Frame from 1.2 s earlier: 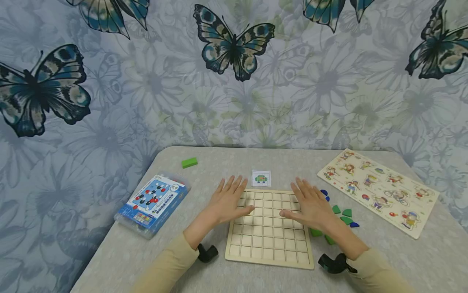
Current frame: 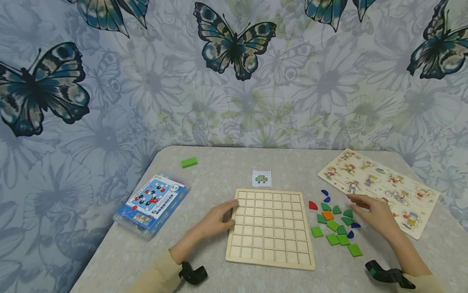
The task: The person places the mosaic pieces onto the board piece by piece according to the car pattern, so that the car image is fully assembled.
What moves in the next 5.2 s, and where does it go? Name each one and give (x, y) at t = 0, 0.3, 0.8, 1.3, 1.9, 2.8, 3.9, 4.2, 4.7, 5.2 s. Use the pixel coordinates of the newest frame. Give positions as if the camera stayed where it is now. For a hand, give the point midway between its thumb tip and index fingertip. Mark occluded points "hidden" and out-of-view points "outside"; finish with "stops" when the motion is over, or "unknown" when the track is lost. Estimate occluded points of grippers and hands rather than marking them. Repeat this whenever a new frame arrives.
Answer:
dark green quarter-circle tile: (348, 213) (348, 213) (346, 213) (344, 213) (317, 201) (279, 213) stops
right hand: (341, 200) (343, 210) (338, 212) (336, 212) (311, 201) (271, 212) (302, 200) (318, 206) (311, 231) (310, 230)

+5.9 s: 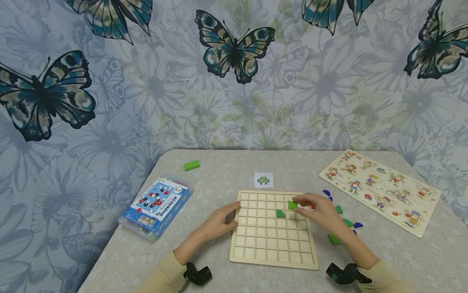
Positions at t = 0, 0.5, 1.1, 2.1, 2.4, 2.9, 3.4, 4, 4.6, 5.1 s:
light green square tile: (292, 205) (276, 204) (271, 212) stops
dark green quarter-circle tile: (339, 209) (339, 209) (339, 209) (339, 209) (339, 209) (339, 209) (339, 210) (329, 201) (282, 200) (262, 206)
right hand: (287, 205) (270, 203) (264, 212) (273, 204) (306, 193) (334, 203) (331, 208) (323, 201) (278, 199) (258, 205)

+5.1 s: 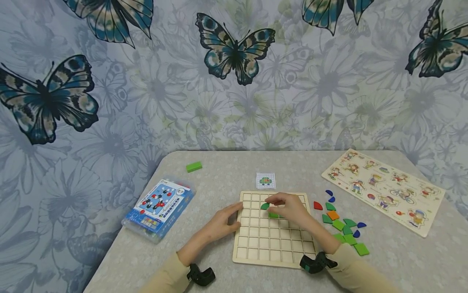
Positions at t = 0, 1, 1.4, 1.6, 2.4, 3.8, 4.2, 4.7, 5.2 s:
dark green quarter-circle tile: (330, 207) (330, 207) (330, 207) (330, 206) (329, 206) (326, 202) (286, 204) (257, 217) (254, 221)
right hand: (261, 205) (258, 213) (276, 201) (305, 195) (321, 205) (318, 202) (280, 204) (250, 216) (248, 222)

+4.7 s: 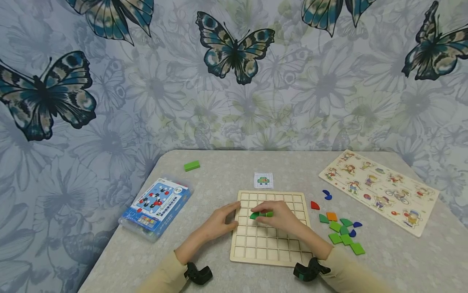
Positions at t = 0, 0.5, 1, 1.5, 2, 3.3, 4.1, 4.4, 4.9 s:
light green square tile: (335, 226) (335, 226) (335, 226) (335, 226) (335, 226) (335, 225) (331, 218) (312, 211) (271, 214)
right hand: (248, 215) (246, 221) (245, 221) (245, 220) (253, 214) (328, 225) (324, 218) (306, 212) (265, 214)

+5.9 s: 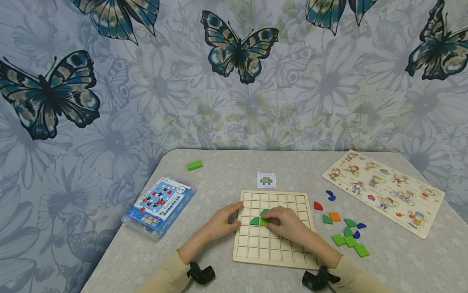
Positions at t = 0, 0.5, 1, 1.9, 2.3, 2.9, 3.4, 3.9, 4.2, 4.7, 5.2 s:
orange square tile: (334, 216) (334, 216) (334, 217) (335, 217) (334, 214) (293, 214) (275, 221) stops
right hand: (257, 222) (257, 221) (287, 206) (329, 216) (328, 213) (288, 214) (269, 220) (268, 222) (268, 222) (272, 217) (311, 197)

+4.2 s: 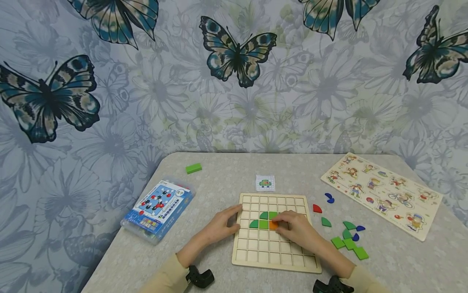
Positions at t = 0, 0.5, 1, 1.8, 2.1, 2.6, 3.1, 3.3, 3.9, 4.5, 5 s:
red quarter-circle tile: (317, 208) (317, 208) (317, 208) (316, 206) (307, 205) (289, 218) (284, 224) stops
right hand: (267, 225) (271, 220) (310, 199) (308, 206) (300, 206) (281, 217) (275, 223) (275, 224) (274, 224) (274, 224) (294, 216)

